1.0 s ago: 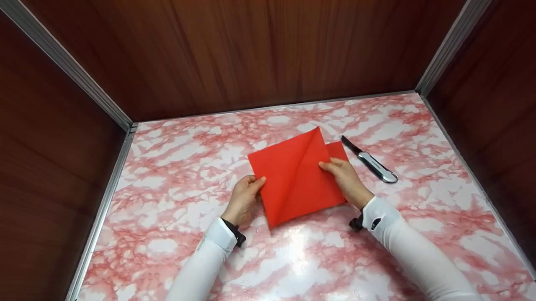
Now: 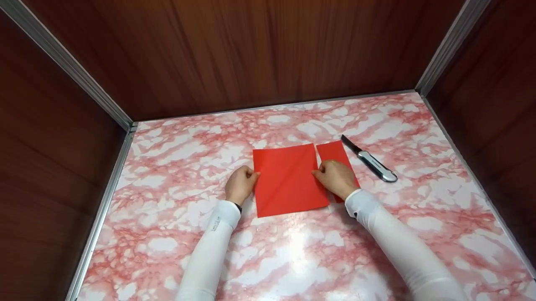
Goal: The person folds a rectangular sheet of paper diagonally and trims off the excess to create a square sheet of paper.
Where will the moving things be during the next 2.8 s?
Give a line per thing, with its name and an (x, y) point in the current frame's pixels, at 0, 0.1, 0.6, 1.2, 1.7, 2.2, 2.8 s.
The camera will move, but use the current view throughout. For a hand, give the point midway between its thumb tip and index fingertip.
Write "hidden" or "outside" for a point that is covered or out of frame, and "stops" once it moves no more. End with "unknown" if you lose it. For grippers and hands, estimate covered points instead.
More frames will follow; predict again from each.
left hand: (261, 173) (262, 172) (262, 174) (259, 165) (286, 188) (285, 196) (284, 196)
right hand: (321, 172) (321, 173) (321, 172) (310, 165) (310, 166) (308, 168) (295, 177)

